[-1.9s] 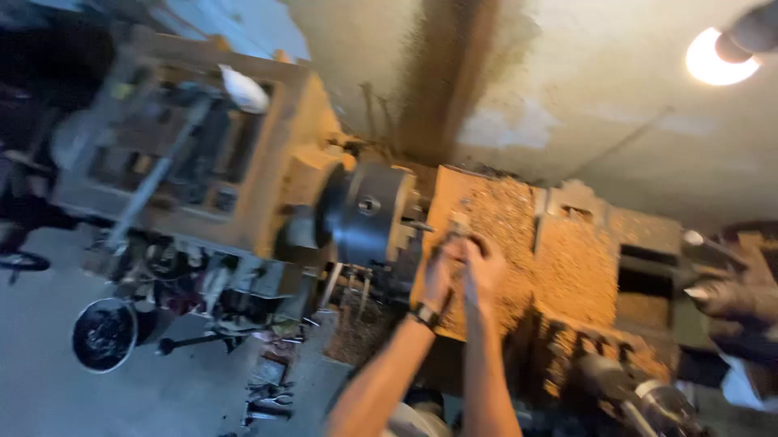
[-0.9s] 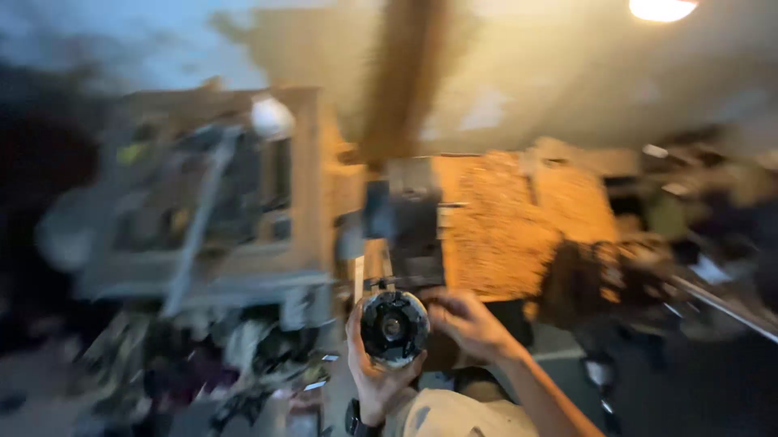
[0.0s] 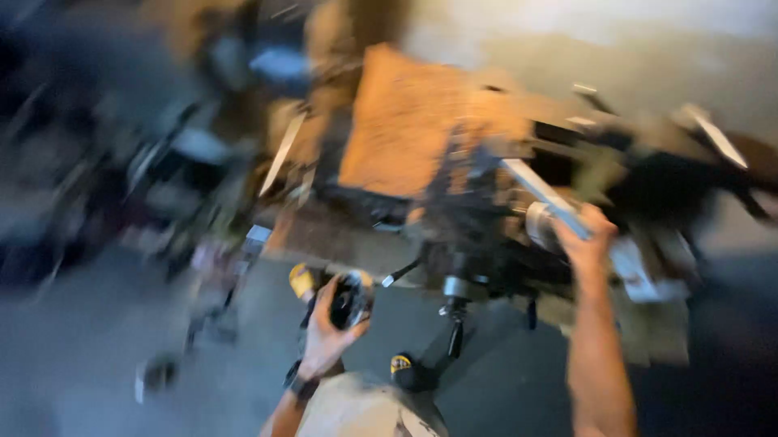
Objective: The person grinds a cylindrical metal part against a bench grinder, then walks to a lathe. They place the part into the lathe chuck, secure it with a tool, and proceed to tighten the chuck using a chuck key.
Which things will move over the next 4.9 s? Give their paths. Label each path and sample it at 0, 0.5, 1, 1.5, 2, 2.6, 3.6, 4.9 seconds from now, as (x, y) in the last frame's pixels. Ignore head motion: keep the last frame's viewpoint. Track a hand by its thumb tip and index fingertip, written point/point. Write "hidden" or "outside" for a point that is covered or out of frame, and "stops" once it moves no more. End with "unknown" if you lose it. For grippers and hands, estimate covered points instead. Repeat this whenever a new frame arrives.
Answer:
round clutch shoe assembly with dark hub: (350, 301) outside outside outside outside outside outside outside
silver clutch drum with gear shaft: (545, 226) (425, 349) outside outside outside outside outside outside
left hand: (368, 324)/(341, 277) outside outside outside outside outside outside outside
right hand: (554, 217)/(574, 218) (448, 322)/(425, 322) outside outside outside outside outside outside

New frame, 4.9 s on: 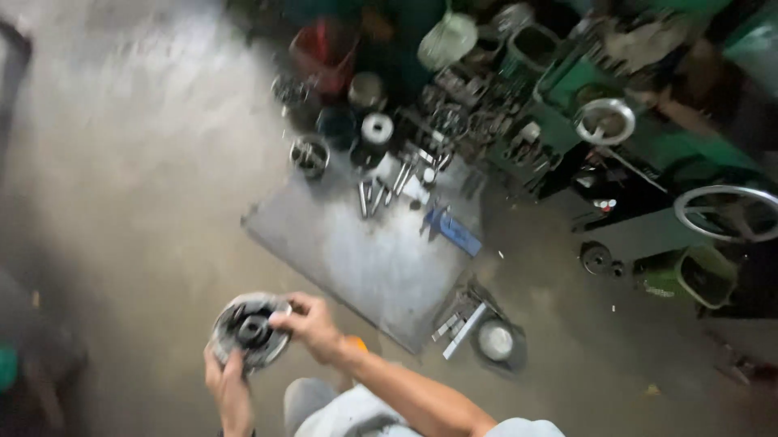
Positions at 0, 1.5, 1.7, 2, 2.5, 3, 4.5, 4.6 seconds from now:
round clutch shoe assembly with dark hub: (252, 329) outside outside outside outside outside outside outside
silver clutch drum with gear shaft: (250, 334) outside outside outside outside outside stops
left hand: (233, 352)/(227, 335) outside outside outside outside outside outside outside

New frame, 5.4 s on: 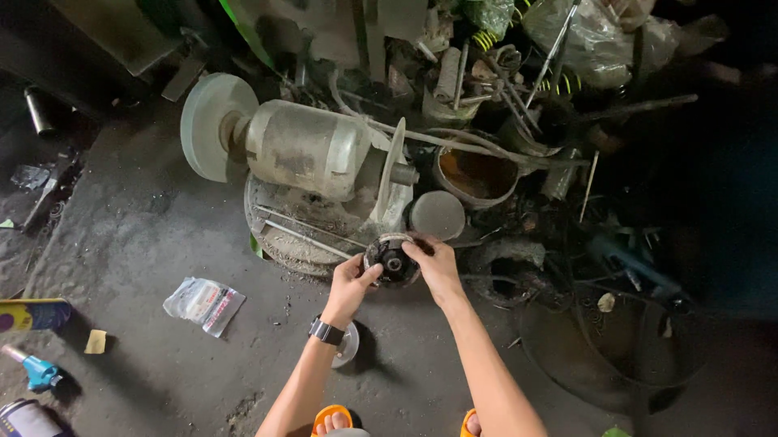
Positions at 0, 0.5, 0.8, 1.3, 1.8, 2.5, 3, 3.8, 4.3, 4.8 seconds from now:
left hand: (378, 265)/(377, 257) (376, 260)/(378, 255) (370, 256)/(372, 248) (368, 254)/(371, 248) (366, 255)/(369, 250) (367, 259)/(367, 253) (369, 261)/(369, 251) (363, 258)/(367, 250) (366, 257)/(361, 246) (368, 255)/(372, 252)
right hand: (407, 244)/(407, 234) (406, 239)/(404, 238) (402, 239)/(400, 235) (402, 241)/(401, 236) (398, 242)/(400, 231) (399, 269)/(404, 255) (405, 246)/(405, 242) (401, 240)/(401, 233) (393, 270)/(393, 258) (407, 247)/(405, 240)

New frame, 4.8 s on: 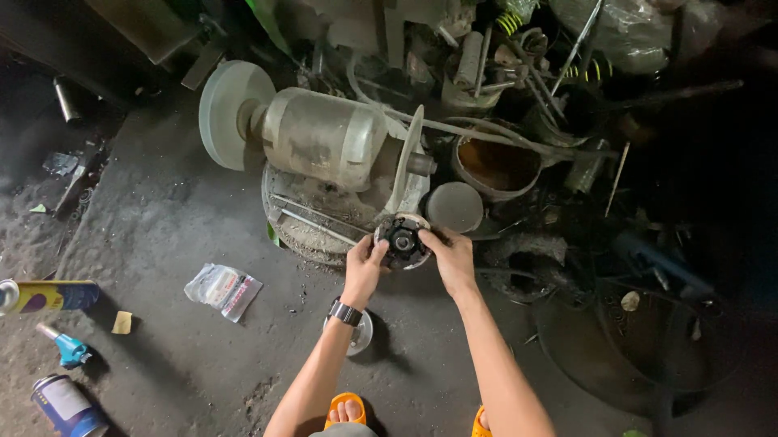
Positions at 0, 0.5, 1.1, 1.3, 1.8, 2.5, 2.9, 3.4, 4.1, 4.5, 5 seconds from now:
round clutch shoe assembly with dark hub: (402, 242) (398, 239) (431, 237) (429, 214) (423, 227) (426, 216) (426, 231) (434, 215) (442, 250) (451, 262) (460, 257)
left hand: (385, 241)/(389, 239) (379, 239)/(382, 235) (414, 244)/(419, 236) (410, 224)/(419, 220) (417, 244)/(431, 248) (411, 228)/(413, 238) (425, 244)/(433, 252) (417, 221)/(427, 216) (410, 261)/(430, 281) (328, 192)/(323, 194) (352, 341)/(347, 339)
right hand: (424, 234)/(423, 227) (417, 232)/(417, 224) (451, 234)/(448, 222) (440, 233)/(443, 222) (436, 217)/(440, 213) (434, 218)/(439, 207) (430, 217)/(443, 217) (443, 232)/(449, 213) (485, 225)/(441, 221) (499, 240)/(441, 226) (502, 238)/(453, 223)

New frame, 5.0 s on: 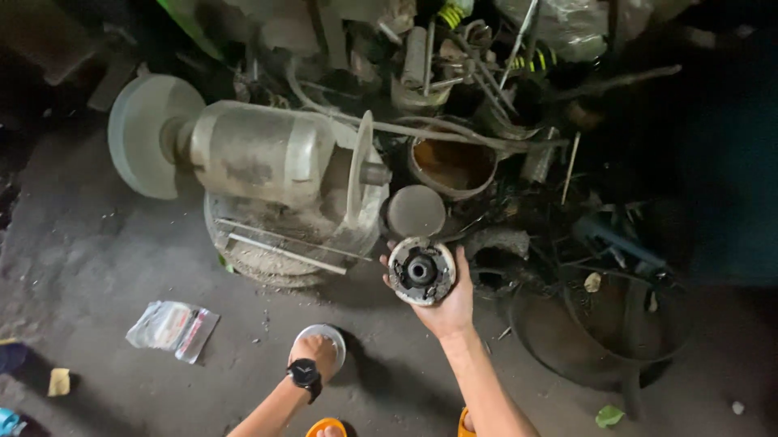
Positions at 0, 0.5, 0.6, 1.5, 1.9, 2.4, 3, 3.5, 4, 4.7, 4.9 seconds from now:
round clutch shoe assembly with dark hub: (421, 271) (518, 270) hidden hidden hidden hidden hidden hidden hidden hidden hidden
silver clutch drum with gear shaft: (320, 350) (201, 334) hidden hidden hidden hidden hidden hidden hidden hidden hidden
left hand: (323, 363)/(318, 361) (251, 408)/(260, 400) outside unknown
right hand: (460, 246)/(410, 236) (593, 218)/(479, 201) unknown

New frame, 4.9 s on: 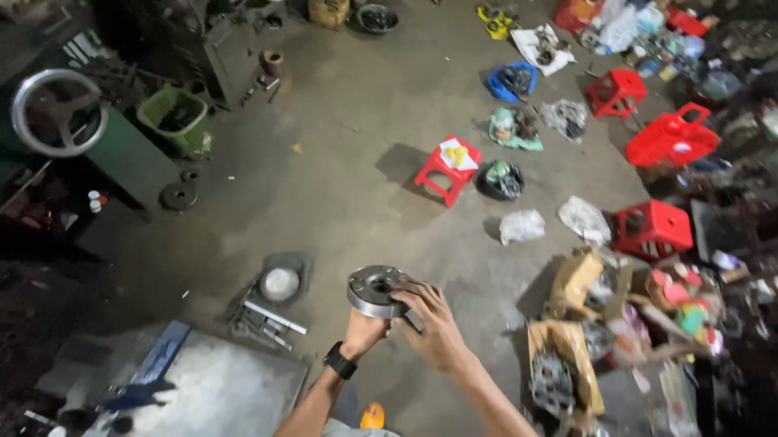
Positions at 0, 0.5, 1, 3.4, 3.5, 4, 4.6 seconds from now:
round clutch shoe assembly with dark hub: (379, 286) (386, 98) outside outside outside (480, 23) (481, 30)
silver clutch drum with gear shaft: (374, 300) (380, 127) (394, 34) outside outside (478, 22) (480, 29)
left hand: (390, 309)/(391, 309) (394, 130)/(394, 133) (402, 40)/(402, 44) outside outside (469, 30)/(467, 32) (477, 24)/(474, 28)
right hand: (399, 321)/(396, 294) (399, 94)/(398, 72) outside outside outside (484, 12)/(488, 16) (484, 29)/(486, 33)

